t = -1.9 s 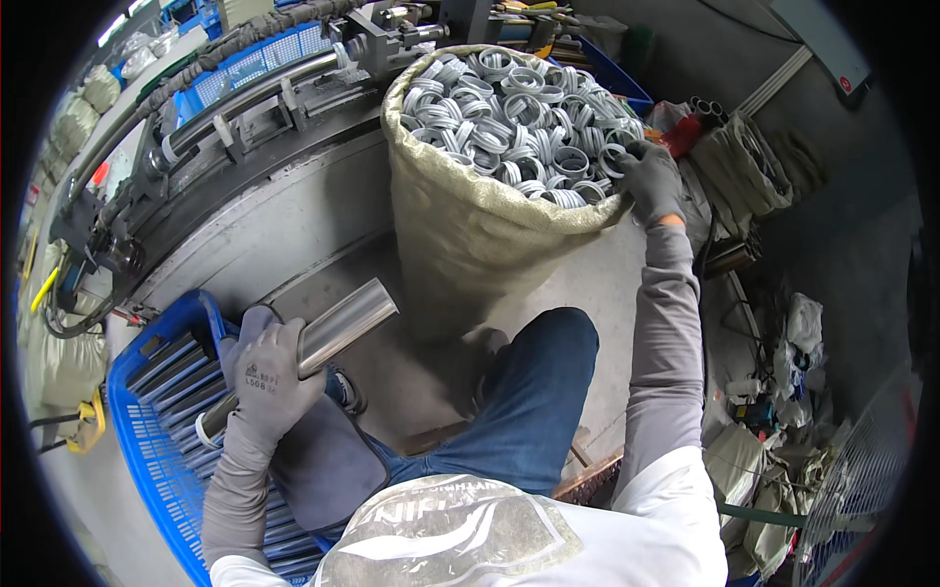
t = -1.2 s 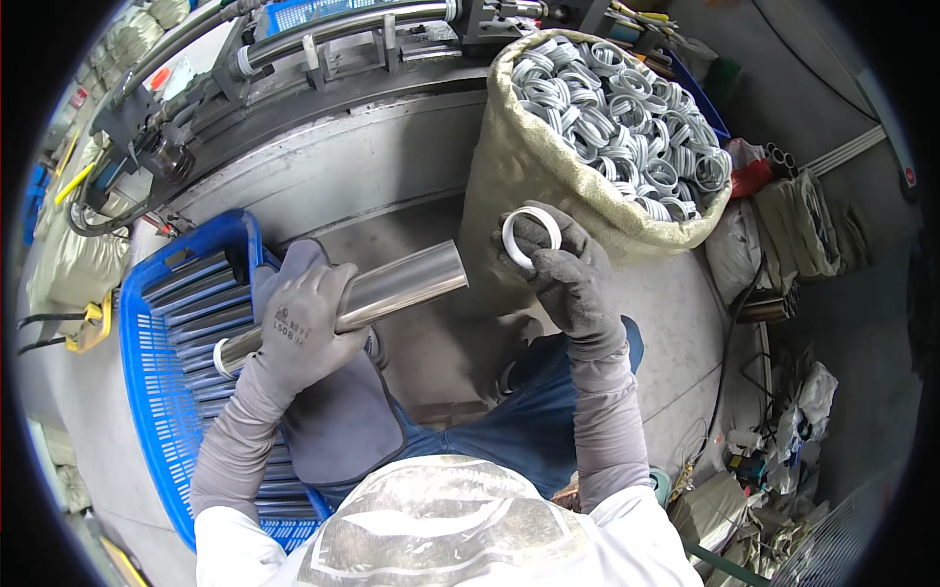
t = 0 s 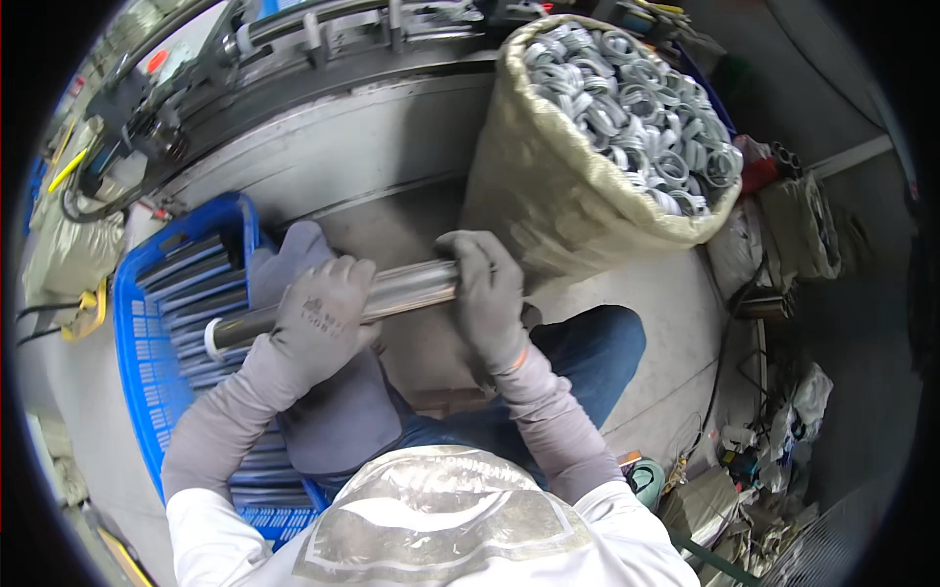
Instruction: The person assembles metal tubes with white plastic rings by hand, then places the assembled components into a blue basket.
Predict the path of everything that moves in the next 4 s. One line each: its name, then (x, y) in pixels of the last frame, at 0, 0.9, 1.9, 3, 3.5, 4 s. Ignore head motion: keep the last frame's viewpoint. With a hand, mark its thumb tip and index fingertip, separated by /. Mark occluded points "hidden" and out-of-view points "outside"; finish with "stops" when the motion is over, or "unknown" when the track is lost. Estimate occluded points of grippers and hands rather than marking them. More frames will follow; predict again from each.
shiny metal tube: (338, 304) (324, 303) outside (344, 8) stops
shiny metal tube: hidden hidden hidden (189, 262) (192, 266) (309, 323)
white plastic ring: (461, 279) (447, 263) outside outside stops
white plastic ring: hidden (663, 165) (454, 286) (504, 255) (508, 262) (452, 271)
left hand: (371, 319)/(362, 283) (325, 332)/(326, 277) (358, 2)/outside (213, 260)/(208, 239) (209, 260)/(203, 233) (366, 324)/(378, 261)
right hand: (464, 247)/(444, 241) (663, 177)/(663, 174) (463, 278)/(466, 285) (500, 250)/(487, 225) (518, 237)/(495, 234) (462, 238)/(434, 241)

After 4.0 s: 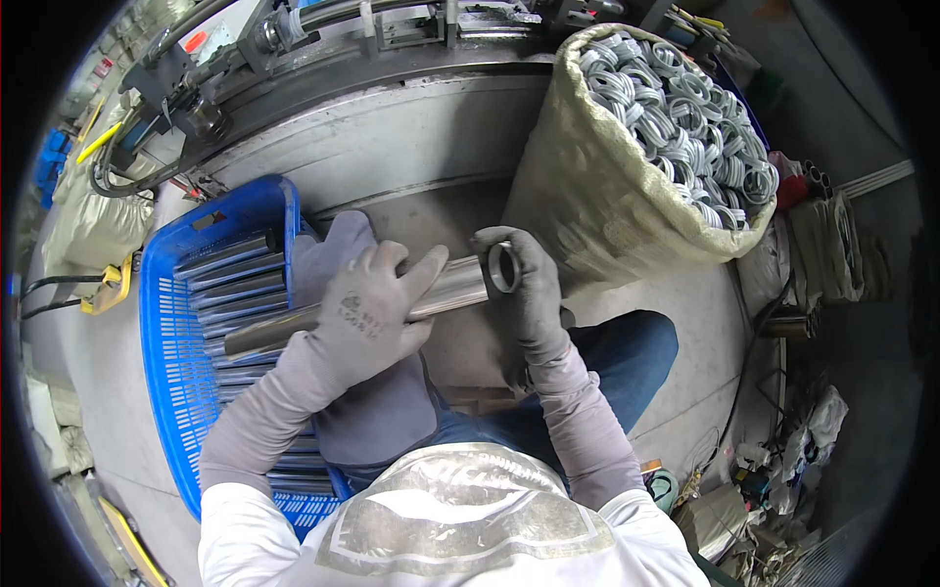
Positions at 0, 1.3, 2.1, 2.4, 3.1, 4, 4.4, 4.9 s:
shiny metal tube: (357, 308) (378, 199) (387, 270) (380, 278) (381, 281) (386, 284) (390, 289) (405, 286)
white plastic ring: (502, 267) (567, 261) (262, 343) (252, 344) (253, 340) (248, 339) (251, 334) (269, 323)
white plastic ring: hidden hidden hidden (684, 140) (645, 208) (513, 245) (524, 261) (542, 119)
left hand: (415, 313)/(434, 251) (266, 181)/(318, 133) (391, 294)/(394, 245) (392, 298)/(394, 246) (397, 300)/(399, 244) (403, 306)/(400, 247) (409, 312)/(407, 256) (399, 323)/(408, 250)
right hand: (515, 235)/(486, 236) (570, 237)/(568, 204) (697, 129)/(697, 117) (702, 163)/(690, 123) (689, 215)/(667, 168) (529, 259)/(522, 225) (546, 237)/(529, 207) (523, 230)/(523, 204)

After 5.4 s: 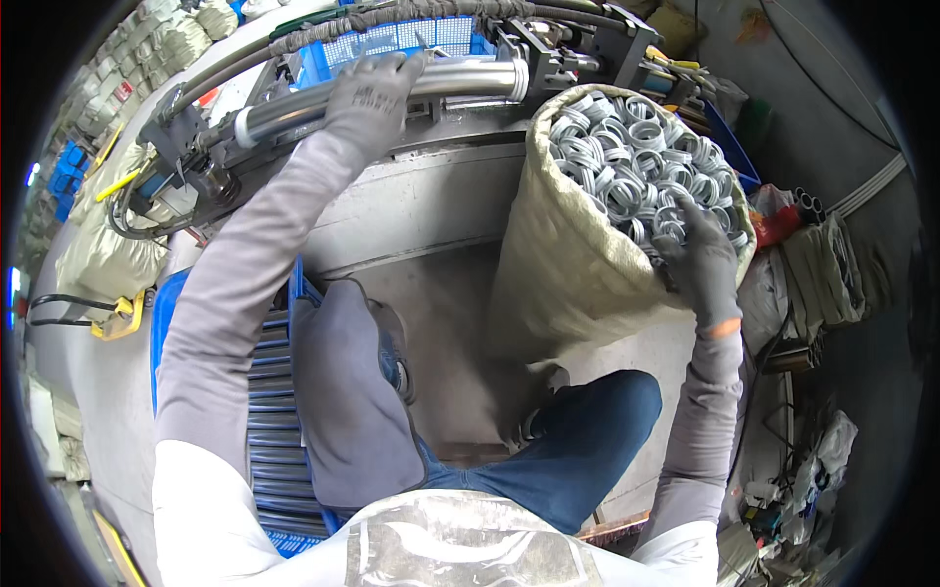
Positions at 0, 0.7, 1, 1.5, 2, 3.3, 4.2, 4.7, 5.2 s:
shiny metal tube: (379, 91) (391, 71) stops
shiny metal tube: hidden hidden (231, 310) (245, 304) (326, 357) (358, 287) (409, 345) (403, 354) (393, 358)
white plastic ring: (244, 128) hidden hidden hidden hidden (292, 101) stops
white plastic ring: (519, 79) (489, 58) stops
white plastic ring: (671, 223) (488, 312) (480, 313) (410, 319) (433, 349) (534, 332) (272, 373) (270, 377) (265, 379)
white plastic ring: hidden hidden hidden hidden hidden hidden (534, 322) (529, 329) (508, 339)
left hand: (394, 97)/(418, 58) (379, 126)/(395, 95) (257, 330)/(256, 310) (264, 308)/(264, 289) (390, 367)/(386, 339) (357, 282)/(346, 242) (410, 357)/(409, 316) (415, 367)/(410, 335) (414, 369)/(414, 330)
right hand: (661, 240)/(681, 195) (512, 327)/(507, 307) (527, 330)/(531, 296) (495, 351)/(502, 316) (457, 376)/(453, 296) (546, 306)/(550, 282) (533, 354)/(524, 288) (538, 301)/(515, 285) (514, 305)/(492, 304)

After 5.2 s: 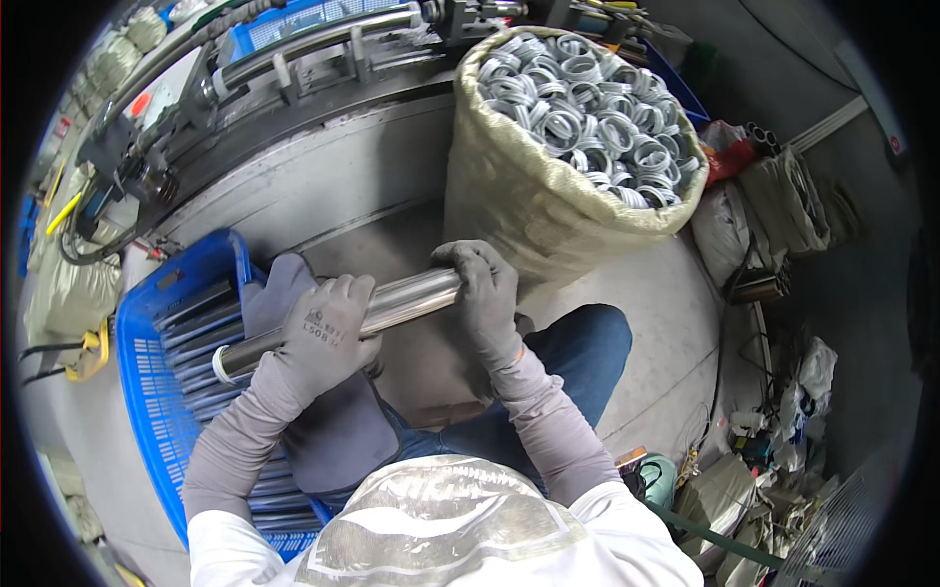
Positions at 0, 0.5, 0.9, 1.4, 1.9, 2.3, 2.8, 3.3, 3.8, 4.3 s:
shiny metal tube: (345, 318) (338, 313) (331, 317) (315, 102) (321, 17) (309, 44) stops
shiny metal tube: hidden hidden hidden hidden hidden hidden (187, 320) (206, 321) (201, 262) (313, 325)
white plastic ring: (222, 364) (215, 366) (210, 368) (184, 167) (218, 61) (210, 91) (213, 88) (218, 85) stops
white plastic ring: (461, 283) (455, 271) (448, 276) (463, 70) outside (419, 16) stops
white plastic ring: hidden (635, 142) (631, 141) (490, 253) (463, 269) (456, 275) (478, 265) (486, 266) (463, 265) (438, 284)
left hand: (372, 331)/(366, 290) (334, 340)/(330, 289) (333, 341)/(327, 291) (332, 120)/(334, 69) (329, 22)/outside (329, 52)/(337, 12) (213, 309)/(202, 285) (232, 313)/(231, 298) (220, 288)/(210, 240) (382, 329)/(375, 273)
right hand: (465, 249)/(442, 252) (620, 142)/(632, 125) (652, 141)/(636, 128) (506, 243)/(490, 219) (473, 259)/(453, 249) (466, 269)/(450, 253) (490, 255)/(473, 238) (491, 251)/(480, 238) (474, 236)/(446, 232) (438, 262)/(416, 260)

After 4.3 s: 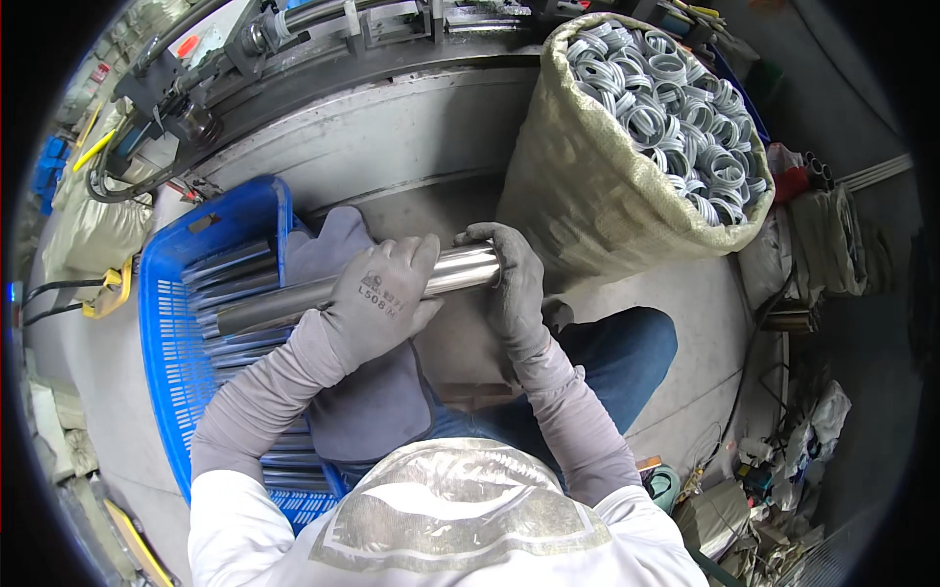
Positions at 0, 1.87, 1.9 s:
shiny metal tube: (360, 291) (406, 276) (403, 279)
white plastic ring: (495, 263) (254, 325) (253, 328)
right hand: (499, 240)/(474, 234) (550, 233)/(540, 206) (546, 231)/(529, 213)

